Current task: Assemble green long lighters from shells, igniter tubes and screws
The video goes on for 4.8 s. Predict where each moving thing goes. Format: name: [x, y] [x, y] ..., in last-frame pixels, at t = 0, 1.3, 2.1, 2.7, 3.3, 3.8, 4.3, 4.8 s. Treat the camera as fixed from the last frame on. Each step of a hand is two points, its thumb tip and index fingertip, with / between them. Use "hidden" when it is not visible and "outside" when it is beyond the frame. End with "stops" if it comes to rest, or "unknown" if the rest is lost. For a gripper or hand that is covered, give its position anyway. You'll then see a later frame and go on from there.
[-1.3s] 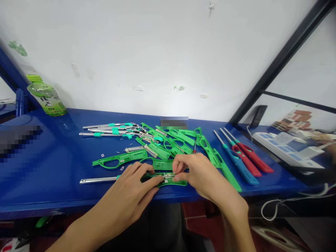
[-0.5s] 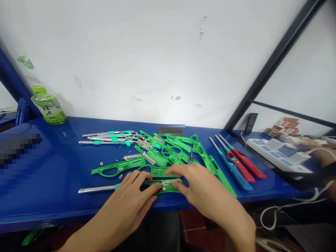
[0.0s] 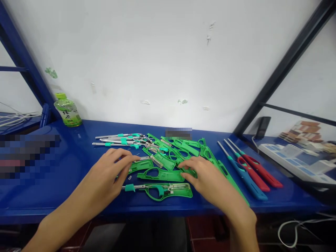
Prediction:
green long lighter body with metal igniter tube: [158, 190] [158, 190] [158, 190] [158, 190] [158, 190] [158, 190] [153, 194] [152, 196]
green lighter cover shell: [163, 175] [163, 174] [162, 171] [165, 183] [163, 189] [162, 189] [163, 190] [162, 193]
left hand: [132, 165]/[142, 161] [137, 173]/[140, 175] [137, 171]/[139, 168] [141, 180]/[145, 178] [141, 188]/[144, 189] [142, 187]/[143, 189] [141, 186]/[142, 192] [140, 187]/[141, 191]
right hand: [183, 172]/[178, 168] [184, 170]/[180, 170] [178, 173]/[174, 171] [173, 194]/[170, 179] [173, 196]/[171, 186] [172, 196]/[170, 186] [173, 198]/[169, 184] [174, 200]/[170, 187]

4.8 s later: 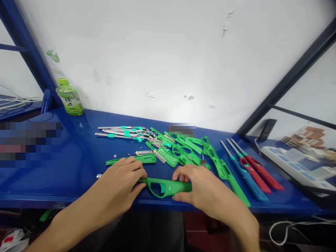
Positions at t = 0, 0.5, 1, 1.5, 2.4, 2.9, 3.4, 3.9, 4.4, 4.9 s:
green long lighter body with metal igniter tube: [155, 189] [156, 172] [154, 169] [152, 161] [155, 172] [157, 169] [160, 172] [161, 177] [154, 169] [150, 172]
green lighter cover shell: [166, 187] [167, 172] [167, 169] [167, 165] [167, 175] [169, 171] [173, 174] [172, 178] [167, 171] [163, 172]
left hand: [143, 180]/[143, 184] [144, 172]/[142, 166] [145, 173]/[147, 162] [142, 167]/[149, 154] [147, 172]/[153, 165] [147, 175]/[153, 158] [139, 171]/[150, 165] [136, 173]/[152, 171] [131, 166]/[149, 165] [139, 176]/[151, 164]
right hand: [176, 195]/[172, 182] [172, 178]/[173, 179] [174, 175]/[171, 169] [168, 173]/[165, 155] [162, 180]/[160, 174] [168, 177]/[164, 169] [173, 179]/[167, 170] [170, 184]/[166, 177] [164, 178]/[162, 167] [165, 178]/[160, 176]

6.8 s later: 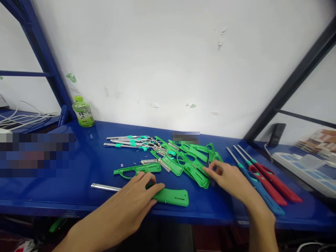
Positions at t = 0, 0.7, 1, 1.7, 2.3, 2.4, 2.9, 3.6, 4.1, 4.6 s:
small screwdriver with clear and red handle: [211, 169] [222, 159] [225, 156] [234, 158] [201, 163] [200, 164] [195, 164] [190, 167] [187, 168] [188, 170]
tiny metal screw: hidden hidden hidden [130, 147] [152, 162] [153, 166] [157, 176] [160, 178] [157, 180] [159, 181]
left hand: [153, 198]/[167, 189] [132, 159]/[134, 161] [134, 161]/[137, 165] [133, 156]/[132, 160] [148, 165]/[153, 167] [150, 166]/[155, 169] [156, 174]/[160, 168] [158, 179]/[164, 179] [157, 181]/[167, 170] [156, 181]/[168, 165]
right hand: [205, 167]/[210, 175] [220, 155]/[216, 154] [228, 152]/[218, 147] [215, 149]/[211, 155] [187, 162]/[201, 140] [186, 162]/[202, 141] [183, 161]/[196, 153] [178, 166]/[188, 160] [175, 166]/[185, 162] [177, 166]/[185, 160]

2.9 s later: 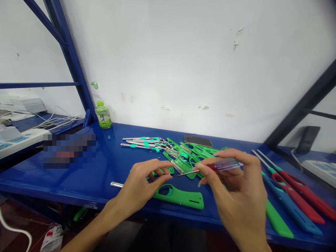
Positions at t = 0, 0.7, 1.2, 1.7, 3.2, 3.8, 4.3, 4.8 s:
green long lighter body with metal igniter tube: [165, 194] [165, 194] [165, 194] [165, 194] [163, 192] [162, 191] [161, 192] [153, 190]
green lighter cover shell: [177, 196] [177, 196] [177, 196] [177, 196] [188, 196] [187, 196] [185, 196] [177, 193]
small screwdriver with clear and red handle: [213, 167] [207, 169] [204, 170] [205, 171] [218, 176] [211, 175] [209, 177] [201, 173]
tiny metal screw: [172, 176] [175, 178] [173, 180] [175, 181] [204, 193] [204, 193] [207, 197] [196, 191]
left hand: [171, 174]/[176, 169] [174, 179]/[180, 179] [172, 181]/[183, 171] [172, 181]/[184, 166] [200, 192]/[207, 189] [198, 192]/[202, 192] [187, 203]/[198, 198] [178, 197]/[189, 190]
right hand: [200, 163]/[214, 155] [195, 167]/[206, 162] [192, 167]/[202, 163] [194, 167]/[202, 161] [216, 169]/[208, 161] [209, 171]/[199, 166] [201, 175]/[200, 171] [201, 166]/[191, 158]

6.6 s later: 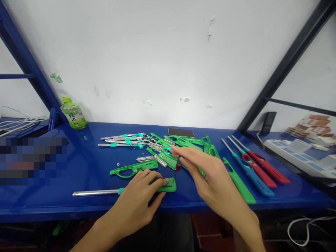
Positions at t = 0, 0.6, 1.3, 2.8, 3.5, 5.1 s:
small screwdriver with clear and red handle: [178, 166] [177, 166] [179, 168] [181, 165] [179, 166] [189, 179]
right hand: [180, 160]/[167, 151] [177, 161]/[167, 153] [179, 160]/[170, 158] [186, 155]/[174, 148] [180, 156]/[169, 149] [195, 184]/[190, 178]

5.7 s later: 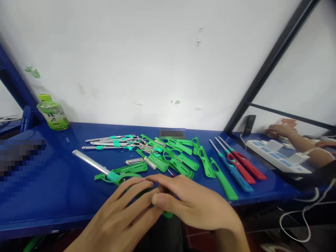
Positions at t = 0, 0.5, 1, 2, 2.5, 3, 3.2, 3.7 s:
green long lighter body with metal igniter tube: [128, 183] [179, 145] [260, 157] [239, 159] [246, 165] stops
green lighter cover shell: [144, 194] [189, 155] [266, 166] [247, 167] [256, 174] stops
left hand: [146, 211]/[164, 209] [130, 191]/[149, 187] [140, 179]/[148, 181] [140, 180]/[148, 183] stops
right hand: [150, 200]/[143, 187] [188, 151]/[179, 153] [264, 160]/[265, 163] [240, 159]/[238, 162] [210, 156]/[211, 159] [216, 170]/[220, 171] stops

